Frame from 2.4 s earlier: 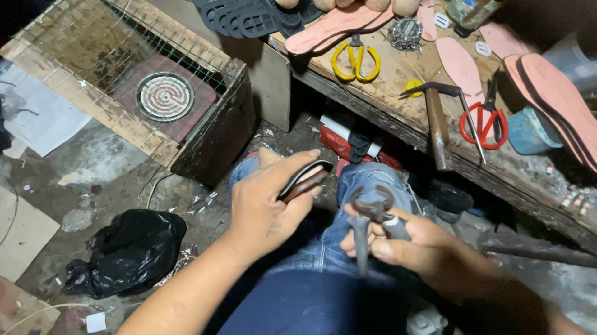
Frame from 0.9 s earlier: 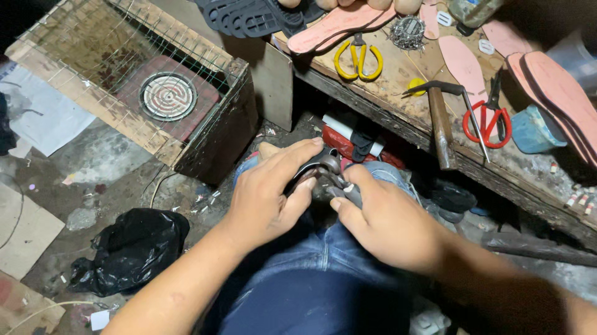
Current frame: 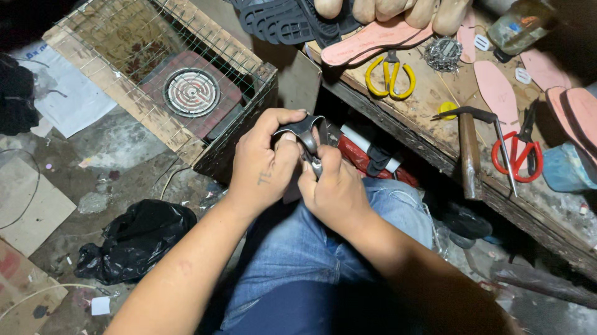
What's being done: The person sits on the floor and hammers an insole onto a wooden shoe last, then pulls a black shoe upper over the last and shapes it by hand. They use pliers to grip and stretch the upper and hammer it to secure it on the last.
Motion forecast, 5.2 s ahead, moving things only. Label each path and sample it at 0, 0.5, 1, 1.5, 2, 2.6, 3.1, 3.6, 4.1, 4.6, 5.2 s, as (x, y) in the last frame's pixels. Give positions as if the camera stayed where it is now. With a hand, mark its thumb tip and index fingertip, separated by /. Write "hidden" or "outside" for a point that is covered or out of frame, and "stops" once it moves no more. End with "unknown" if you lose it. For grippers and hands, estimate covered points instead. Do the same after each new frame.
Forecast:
wooden shoe last with black upper and pink insole: (298, 149) (297, 159) (283, 175) (276, 170) (279, 163) (290, 173) (347, 231) (358, 237) (361, 236) (359, 237) (364, 239)
gray-handled pincer pliers: (313, 160) (308, 168) (292, 194) (306, 188) (515, 149) (524, 157) stops
wooden-handled cobbler's hammer: (468, 144) (468, 144) (468, 144) (468, 144) (468, 144) (470, 143) (482, 218) (442, 252) (486, 269) (461, 245) (479, 141)
left hand: (288, 136)/(298, 117) (283, 134)/(293, 116) (279, 152)/(284, 147) (263, 141)/(264, 131) (256, 137)/(257, 113) (277, 163)/(275, 125) (380, 206)/(390, 194) (401, 217)/(403, 214) (400, 216)/(401, 213) (400, 216)/(400, 213) (381, 234)/(383, 212)
right hand: (307, 169)/(322, 151) (311, 195)/(323, 175) (299, 217)/(301, 169) (314, 207)/(318, 180) (507, 157)/(538, 139) (458, 161)/(486, 152) (446, 236)/(453, 228) (427, 261)/(438, 259) (441, 259)/(447, 264) (439, 253)/(448, 256) (470, 158)/(491, 143)

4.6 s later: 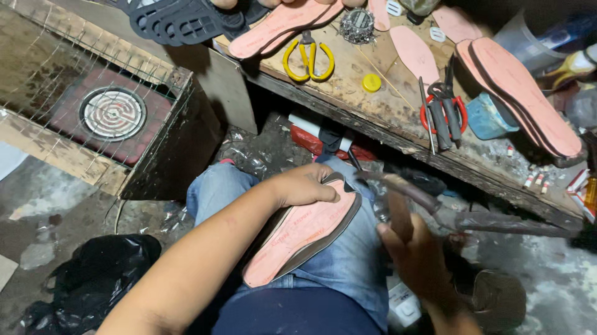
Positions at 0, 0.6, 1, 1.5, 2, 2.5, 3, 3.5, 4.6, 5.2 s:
wooden shoe last with black upper and pink insole: (303, 228) (308, 229) (307, 230) (302, 188) (295, 206) (293, 219) (292, 200) (303, 196) (297, 188) (331, 172)
gray-handled pincer pliers: (444, 114) (444, 114) (439, 107) (465, 123) (355, 225) (356, 237) (339, 207) (333, 206) (351, 199) (394, 190)
wooden-handled cobbler's hammer: (401, 212) (397, 106) (400, 116) stops
left hand: (338, 198)/(340, 195) (321, 222)/(323, 198) (317, 219)/(322, 205) (320, 199)/(314, 168) (325, 221)/(331, 185) (324, 230)/(334, 200) (324, 207)/(324, 176) (316, 197)/(322, 171) (323, 195)/(311, 182) (323, 190)/(322, 140)
right hand: (383, 225)/(395, 225) (396, 125)/(411, 106) (423, 108)/(450, 93) (472, 130)/(463, 111) (353, 242)/(346, 223) (354, 258)/(356, 232) (334, 219)/(345, 209) (335, 222)/(345, 213) (345, 213)/(349, 196) (352, 202)/(369, 182)

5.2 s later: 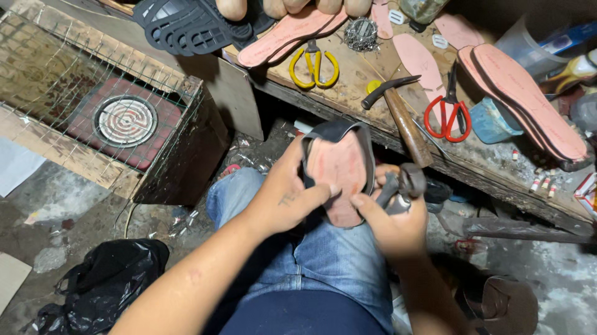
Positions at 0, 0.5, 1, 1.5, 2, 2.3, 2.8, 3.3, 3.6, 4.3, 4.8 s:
wooden shoe last with black upper and pink insole: (338, 172) (300, 194) (316, 218) (267, 205) (266, 211) (270, 217) (268, 220) (275, 208) (273, 211) (275, 207) (216, 219)
gray-handled pincer pliers: (399, 191) (379, 226) (356, 273) (267, 215) (264, 250) (282, 255) (277, 252) (271, 242) (266, 243) (281, 241) (307, 226)
left hand: (330, 190)/(328, 141) (301, 212)/(296, 183) (316, 250)/(320, 222) (236, 207)/(228, 190) (231, 241)/(246, 210) (235, 256)/(250, 226) (239, 259)/(246, 229) (241, 242)/(244, 215) (242, 238)/(248, 208) (250, 241)/(246, 200) (201, 223)/(191, 195)
right hand: (358, 202)/(375, 183) (368, 246)/(351, 223) (351, 287)/(333, 270) (264, 228)/(270, 202) (268, 273)/(260, 245) (282, 276)/(275, 241) (277, 268)/(280, 247) (282, 267)/(282, 247) (279, 267)/(282, 248) (277, 254)/(283, 233) (294, 242)/(293, 229)

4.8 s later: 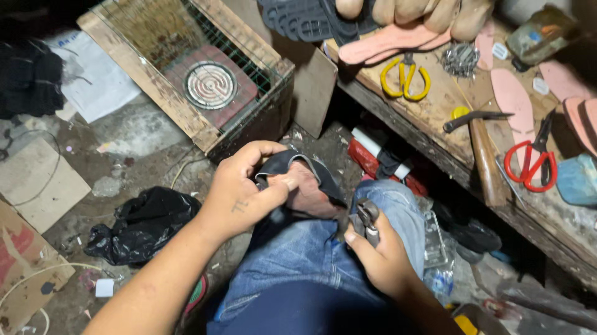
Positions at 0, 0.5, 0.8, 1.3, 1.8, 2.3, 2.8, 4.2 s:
wooden shoe last with black upper and pink insole: (300, 186) (329, 182) (355, 191) (361, 215) (372, 201) (364, 213) (379, 203) (369, 209)
gray-handled pincer pliers: (365, 223) (356, 233) (402, 224) (440, 267) (437, 227) (428, 248) (429, 222) (406, 239)
left hand: (288, 186)/(283, 159) (330, 204)/(334, 163) (366, 214)/(383, 175) (389, 243)/(419, 217) (410, 214)/(420, 192) (403, 230)/(425, 212) (424, 215)/(423, 196) (410, 224)/(421, 203)
right hand: (349, 235)/(349, 222) (354, 257)/(340, 219) (395, 240)/(396, 210) (432, 280)/(426, 262) (429, 236)/(428, 226) (424, 258)/(429, 240) (413, 221)/(413, 214) (396, 251)/(406, 244)

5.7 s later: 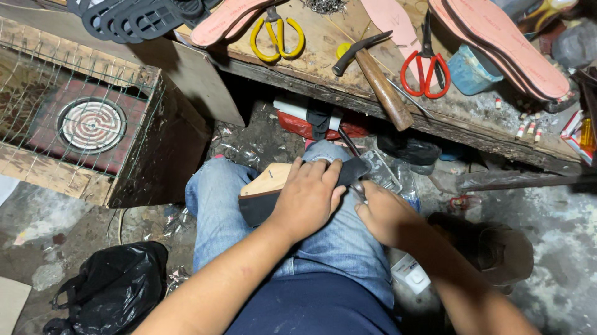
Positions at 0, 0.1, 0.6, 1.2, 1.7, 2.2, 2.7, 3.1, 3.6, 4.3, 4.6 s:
left hand: (342, 192)/(338, 163) (343, 191)/(339, 162) (342, 178)/(344, 156) (344, 189)/(342, 161) (343, 178)/(346, 156) (348, 174)/(344, 159) (352, 179)/(345, 166) (352, 184)/(344, 173) (352, 183)/(343, 175) (357, 191)/(352, 174) (349, 180)/(349, 164)
right hand: (359, 206)/(362, 193) (357, 204)/(364, 198) (349, 204)/(359, 182) (361, 203)/(368, 201) (353, 204)/(364, 189) (358, 194)/(365, 187) (363, 194)/(368, 188) (368, 197)/(373, 194) (365, 196)/(368, 187) (370, 207)/(374, 200) (360, 202)/(365, 197)

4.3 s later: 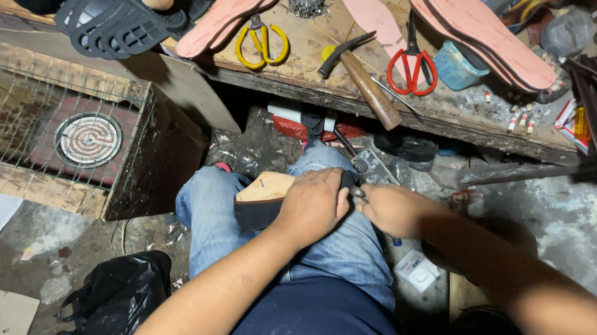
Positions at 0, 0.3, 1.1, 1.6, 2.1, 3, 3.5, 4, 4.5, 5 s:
wooden shoe last with black upper and pink insole: (289, 197) (287, 193) (288, 194) (289, 193) (290, 191) (292, 192) (289, 188) (293, 176) (259, 187) (260, 188)
gray-handled pincer pliers: (359, 195) (345, 195) (348, 196) (362, 192) (345, 194) (351, 220) (325, 248) (337, 249) stops
wooden-handled cobbler's hammer: (366, 80) (366, 80) (366, 80) (366, 80) (366, 80) (366, 80) (366, 80) (360, 74) (329, 130) (308, 149)
left hand: (344, 194)/(339, 177) (336, 183)/(336, 167) (338, 188)/(338, 174) (338, 190)/(337, 173) (335, 180)/(335, 168) (342, 181)/(339, 174) (338, 186)/(328, 176) (339, 172)/(336, 155) (228, 118)/(269, 132) (235, 117)/(274, 132)
right hand: (362, 209)/(365, 201) (351, 204)/(356, 198) (349, 202)/(355, 198) (354, 211)/(363, 212) (343, 199)/(355, 195) (326, 219)/(332, 219) (314, 260)/(329, 242) (358, 106)/(378, 78) (316, 172)/(322, 155) (303, 173)/(305, 156)

